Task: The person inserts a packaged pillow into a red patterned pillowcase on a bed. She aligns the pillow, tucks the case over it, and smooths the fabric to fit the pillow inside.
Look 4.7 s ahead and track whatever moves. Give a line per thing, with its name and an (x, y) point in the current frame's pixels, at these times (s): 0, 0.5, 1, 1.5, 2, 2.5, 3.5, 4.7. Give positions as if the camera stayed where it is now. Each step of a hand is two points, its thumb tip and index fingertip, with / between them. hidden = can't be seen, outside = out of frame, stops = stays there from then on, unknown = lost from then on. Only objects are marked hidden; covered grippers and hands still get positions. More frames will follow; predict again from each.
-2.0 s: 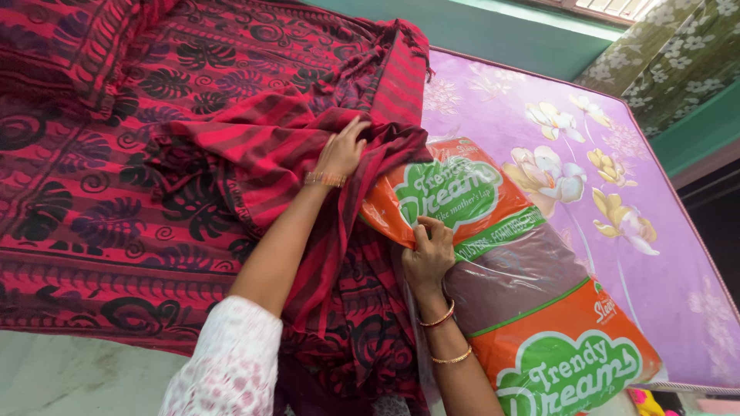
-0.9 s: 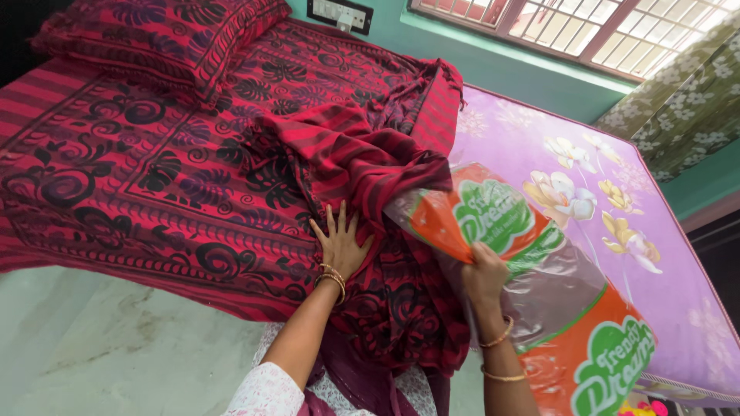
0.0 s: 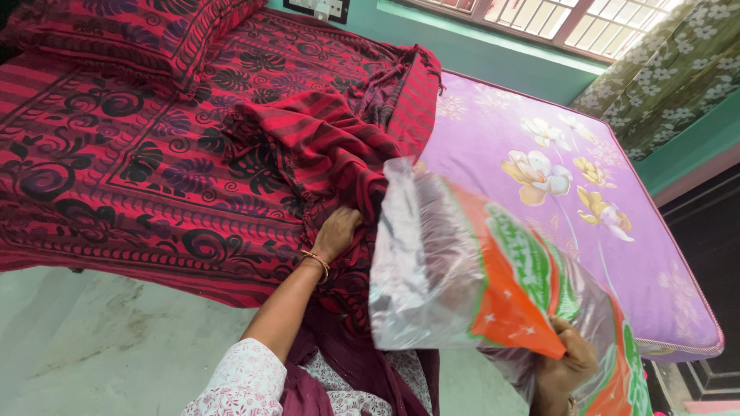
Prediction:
plastic-wrapped orange and green pillow: (515, 289) (507, 290) (501, 287) (478, 306) (469, 305) (442, 300) (442, 269) (408, 269)
red striped pillowcase: (324, 150) (322, 151) (322, 161) (324, 157) (316, 149) (314, 139) (307, 144) (310, 150)
left hand: (360, 223)/(361, 218) (370, 232)/(361, 209) (345, 255)/(354, 248) (324, 235)/(320, 230) (322, 207)/(315, 194) (296, 189)/(309, 165) (285, 204)/(285, 178) (281, 240)/(295, 206)
right hand: (544, 335)/(550, 347) (545, 335)/(552, 352) (541, 343)/(546, 357) (471, 372)/(498, 383) (458, 375)/(489, 384) (418, 364)/(451, 370) (321, 270)/(281, 260) (292, 253)/(287, 241)

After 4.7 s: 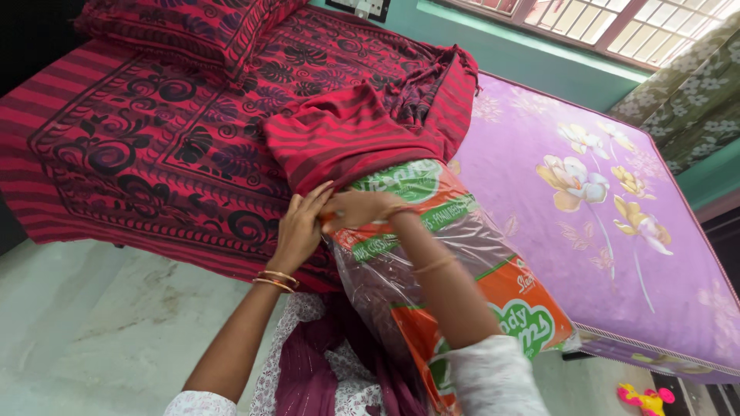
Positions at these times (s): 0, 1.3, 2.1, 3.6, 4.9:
plastic-wrapped orange and green pillow: (434, 254) (355, 233) (356, 240) (353, 284) (370, 283)
red striped pillowcase: (347, 136) (346, 111) (343, 120) (348, 169) (364, 157)
left hand: (316, 219)/(331, 188) (289, 209)/(271, 181) (303, 159)/(300, 157) (293, 227)/(291, 206) (287, 218)/(284, 214)
right hand: (325, 232)/(320, 222) (412, 230)/(431, 202) (403, 152)/(401, 149) (376, 237)/(395, 204) (442, 240)/(438, 233)

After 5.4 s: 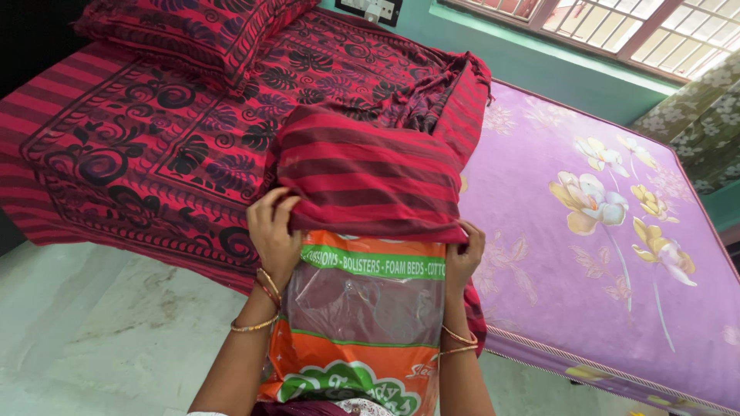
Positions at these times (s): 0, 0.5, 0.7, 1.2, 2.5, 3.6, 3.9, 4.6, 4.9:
plastic-wrapped orange and green pillow: (364, 295) (364, 301) (363, 308) (354, 339) (349, 348) (367, 218) (367, 221) (369, 248) (369, 245)
red striped pillowcase: (368, 176) (366, 180) (364, 191) (355, 219) (363, 229) (383, 110) (373, 124) (375, 136) (375, 134)
left hand: (295, 220)/(296, 198) (333, 242)/(334, 226) (328, 260)/(325, 242) (307, 308)/(305, 291) (284, 298)/(276, 288) (319, 161)/(307, 150) (313, 163)/(307, 150) (380, 178)/(369, 173) (384, 184)/(367, 181)
right hand: (454, 235)/(461, 223) (422, 246)/(416, 230) (419, 259)/(415, 244) (404, 308)/(402, 290) (425, 313)/(431, 307) (441, 180)/(448, 177) (433, 183)/(445, 181) (396, 183)/(401, 176) (390, 183)/(401, 190)

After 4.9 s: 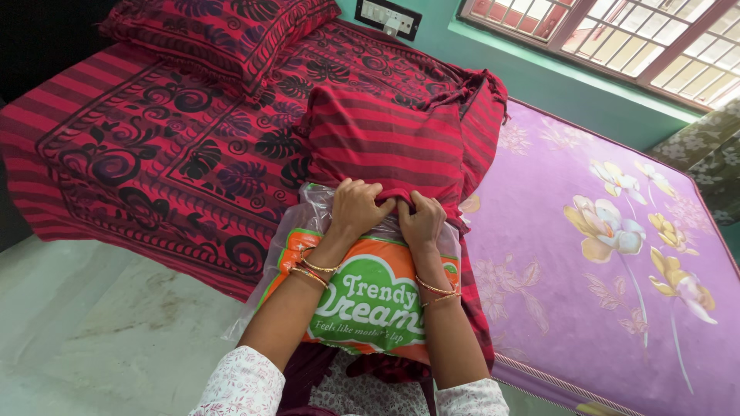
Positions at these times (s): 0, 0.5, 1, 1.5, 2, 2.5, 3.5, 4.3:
plastic-wrapped orange and green pillow: (376, 260) (365, 258) (359, 253) (358, 260) (354, 266) (358, 272) (380, 279) (376, 280)
red striped pillowcase: (387, 148) (384, 152) (382, 149) (373, 148) (373, 149) (372, 156) (372, 160) (376, 163)
left hand: (394, 199)/(377, 195) (350, 183)/(352, 173) (311, 175)/(306, 171) (315, 176)/(310, 192) (307, 203)/(298, 200) (307, 223)/(303, 218) (389, 226)/(399, 214) (382, 228)/(390, 212)
right hand: (401, 198)/(411, 205) (399, 198)/(410, 201) (399, 199)/(410, 204) (401, 200)/(414, 208) (394, 204)/(396, 195) (408, 207)/(411, 199) (430, 214)/(429, 185) (453, 207)/(452, 201)

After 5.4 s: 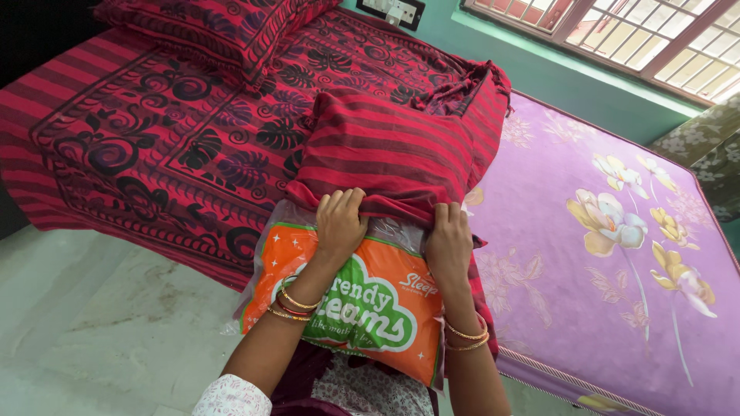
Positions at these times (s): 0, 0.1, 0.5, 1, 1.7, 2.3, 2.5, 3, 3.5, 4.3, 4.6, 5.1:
plastic-wrapped orange and green pillow: (364, 277) (364, 279) (351, 295) (353, 298) (342, 296) (369, 299) (362, 296) (354, 300) (353, 315) (352, 320) (356, 316) (382, 269)
red striped pillowcase: (384, 159) (387, 159) (384, 169) (389, 173) (385, 175) (403, 165) (394, 163) (386, 172) (382, 184) (376, 192) (379, 189) (383, 156)
left hand: (368, 206)/(362, 197) (369, 210)/(363, 200) (381, 227)/(364, 214) (351, 241)/(347, 219) (288, 210)/(291, 195) (346, 200)/(326, 208) (326, 199)/(310, 204) (308, 241)/(301, 225) (310, 258)/(301, 254) (296, 278)/(292, 254) (296, 274)/(294, 247) (325, 230)/(316, 207)
right hand: (439, 227)/(436, 208) (428, 225)/(424, 205) (386, 245)/(403, 249) (393, 250)/(410, 250) (391, 253)/(409, 254) (441, 249)/(446, 257) (427, 246)/(438, 252) (417, 248)/(429, 254) (409, 277)/(421, 279) (421, 304)/(435, 279) (432, 297)/(445, 267) (449, 242)/(461, 216)

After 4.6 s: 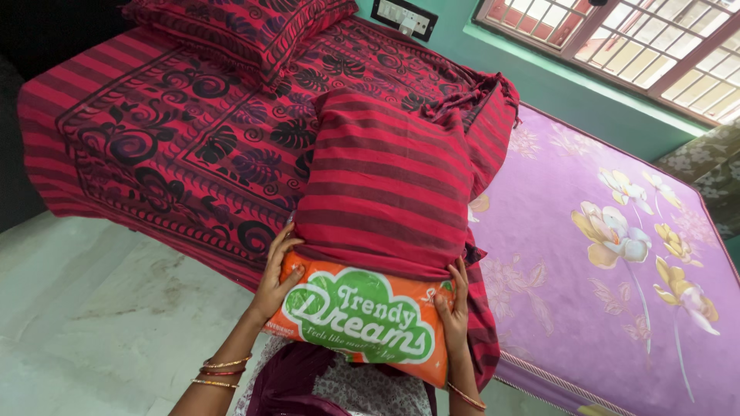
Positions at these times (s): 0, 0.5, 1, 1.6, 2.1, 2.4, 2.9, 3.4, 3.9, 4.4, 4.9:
plastic-wrapped orange and green pillow: (361, 310) (388, 266) (381, 262) (396, 250) (407, 234) (411, 236) (415, 243) (403, 259) stops
red striped pillowcase: (387, 187) (392, 155) (385, 157) (394, 148) (399, 138) (399, 140) (396, 148) (395, 156) (395, 155) (393, 152) (387, 158)
left hand: (304, 266)/(303, 240) (333, 225)/(326, 203) (306, 218)/(303, 193) (317, 195)/(314, 191) (314, 185)/(320, 175) (320, 197)/(322, 187) (333, 257)/(324, 243) (322, 267)/(305, 257) (318, 230)/(319, 220) (357, 231)/(342, 212) (307, 228)/(300, 218)
right hand: (436, 294)/(450, 266) (454, 241)/(467, 216) (324, 314)/(314, 280) (379, 269)/(361, 246) (404, 251)/(393, 225) (401, 250)/(393, 225) (383, 249)/(389, 228) (376, 278)/(365, 251) (347, 307)/(350, 241) (355, 289)/(341, 255) (365, 280)/(343, 248)

